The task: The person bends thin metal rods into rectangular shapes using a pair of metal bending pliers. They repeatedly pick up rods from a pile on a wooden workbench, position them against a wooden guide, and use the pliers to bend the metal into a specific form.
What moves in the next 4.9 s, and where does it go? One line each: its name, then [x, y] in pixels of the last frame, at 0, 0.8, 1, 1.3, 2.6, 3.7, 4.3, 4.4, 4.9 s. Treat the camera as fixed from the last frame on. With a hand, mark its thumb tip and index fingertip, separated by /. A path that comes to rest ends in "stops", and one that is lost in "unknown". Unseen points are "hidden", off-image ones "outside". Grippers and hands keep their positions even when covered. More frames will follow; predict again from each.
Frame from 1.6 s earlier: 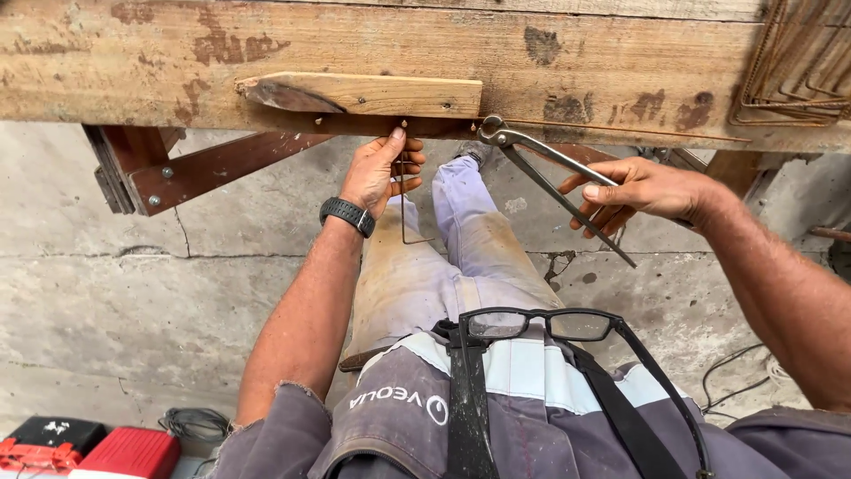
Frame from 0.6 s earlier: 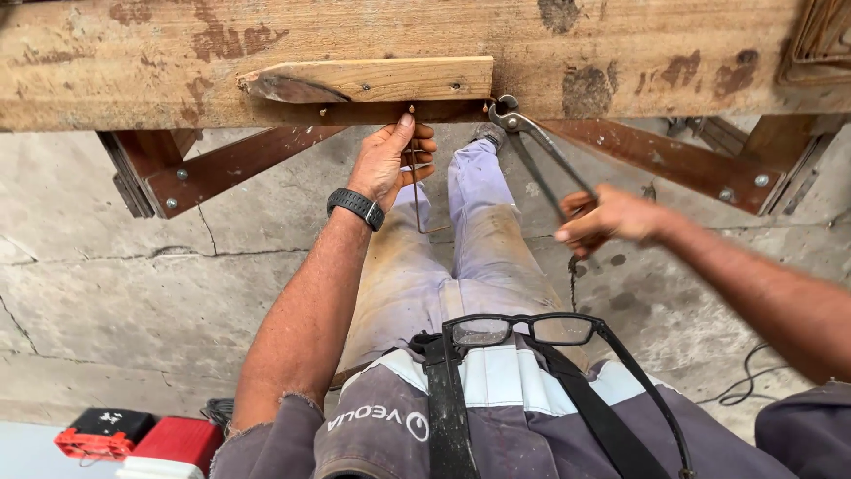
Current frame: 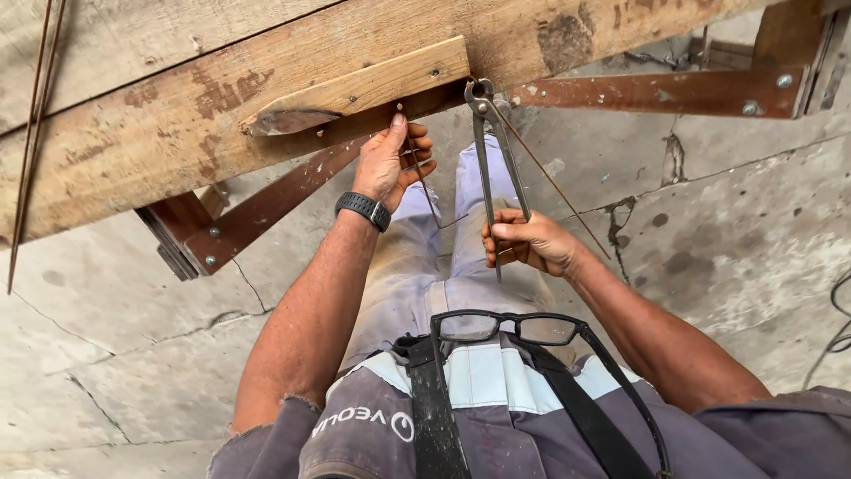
metal bending pliers: [495, 173] [463, 174] [457, 170] [452, 169] [496, 133] [294, 142] [231, 174] [334, 162] [578, 54]
thin bent metal rod: [445, 93] [446, 96] [446, 93] [445, 92] hidden [255, 164] [160, 194] [197, 191] [417, 174]
left hand: [403, 115]/[424, 130] [404, 115]/[427, 132] [405, 114]/[427, 133] [405, 115]/[427, 135] [418, 176]/[403, 187] [270, 200]/[290, 221] [205, 252]/[225, 269] [257, 228]/[263, 246] [321, 146]/[374, 164]
right hand: [493, 230]/[485, 227] [431, 241]/[427, 242] [424, 237]/[419, 237] [414, 235]/[409, 235] [486, 193]/[470, 196] [348, 203]/[351, 191] [290, 288]/[300, 264] [365, 286]/[379, 253] [542, 202]/[546, 184]

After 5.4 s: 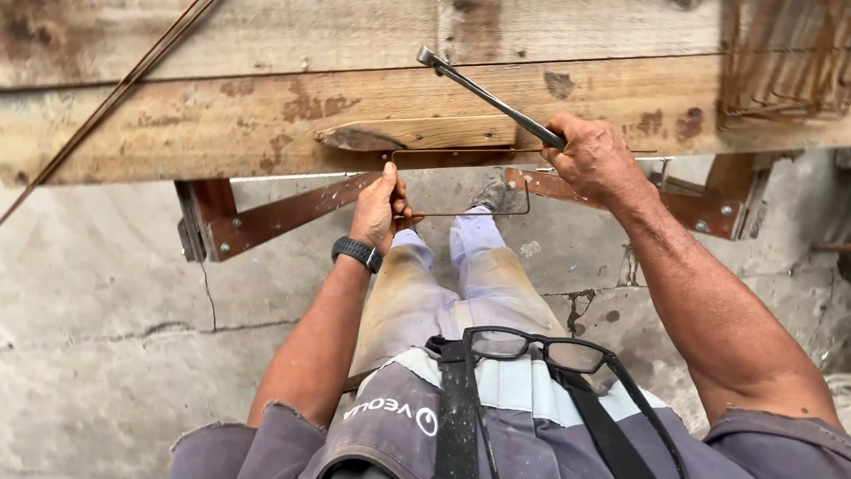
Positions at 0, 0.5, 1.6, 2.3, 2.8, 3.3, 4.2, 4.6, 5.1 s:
metal bending pliers: [499, 104] [506, 94] [602, 178] [573, 194] [498, 224] [476, 214] [474, 215] [487, 221] [572, 185]
right hand: [548, 154]/[547, 142] [550, 146]/[549, 142] [651, 191]/[618, 202] [610, 245]/[617, 248] [469, 279]/[464, 277] [439, 258]/[434, 257] [433, 252]/[426, 251] [462, 268]/[448, 255] [536, 218]/[532, 218]

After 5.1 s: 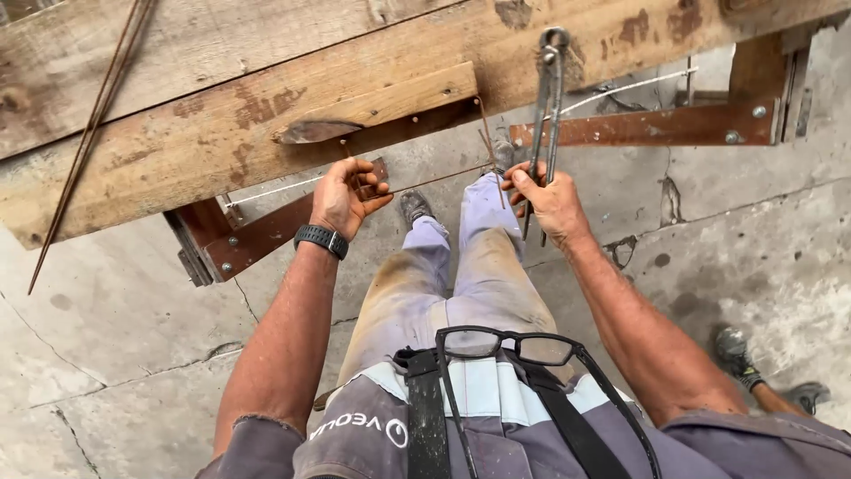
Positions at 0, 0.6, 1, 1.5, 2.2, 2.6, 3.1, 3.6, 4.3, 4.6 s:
metal bending pliers: [545, 126] [529, 80] [489, 60] [459, 45] [553, 92] [564, 123] [560, 131] [477, 186] [468, 191] [549, 206]
thin bent metal rod: [425, 149] [417, 147] [446, 159] [450, 171] [456, 169] [455, 165] [455, 164] [455, 166] [453, 173] [462, 182]
left hand: [349, 156]/[369, 166] [365, 188]/[378, 179] [415, 136]/[431, 150] [406, 142]/[424, 169] [413, 138]/[433, 147] [411, 138]/[432, 146] [412, 138]/[432, 148] [414, 130]/[436, 148] [441, 199]/[440, 206] [454, 233]/[453, 227]
right hand: [513, 172]/[510, 173] [522, 161]/[523, 154] [528, 124]/[528, 129] [500, 95]/[500, 82] [587, 120]/[572, 115] [599, 129]/[575, 140] [594, 171]/[607, 171] [448, 239]/[454, 235] [447, 230]/[440, 222] [549, 232]/[551, 229]

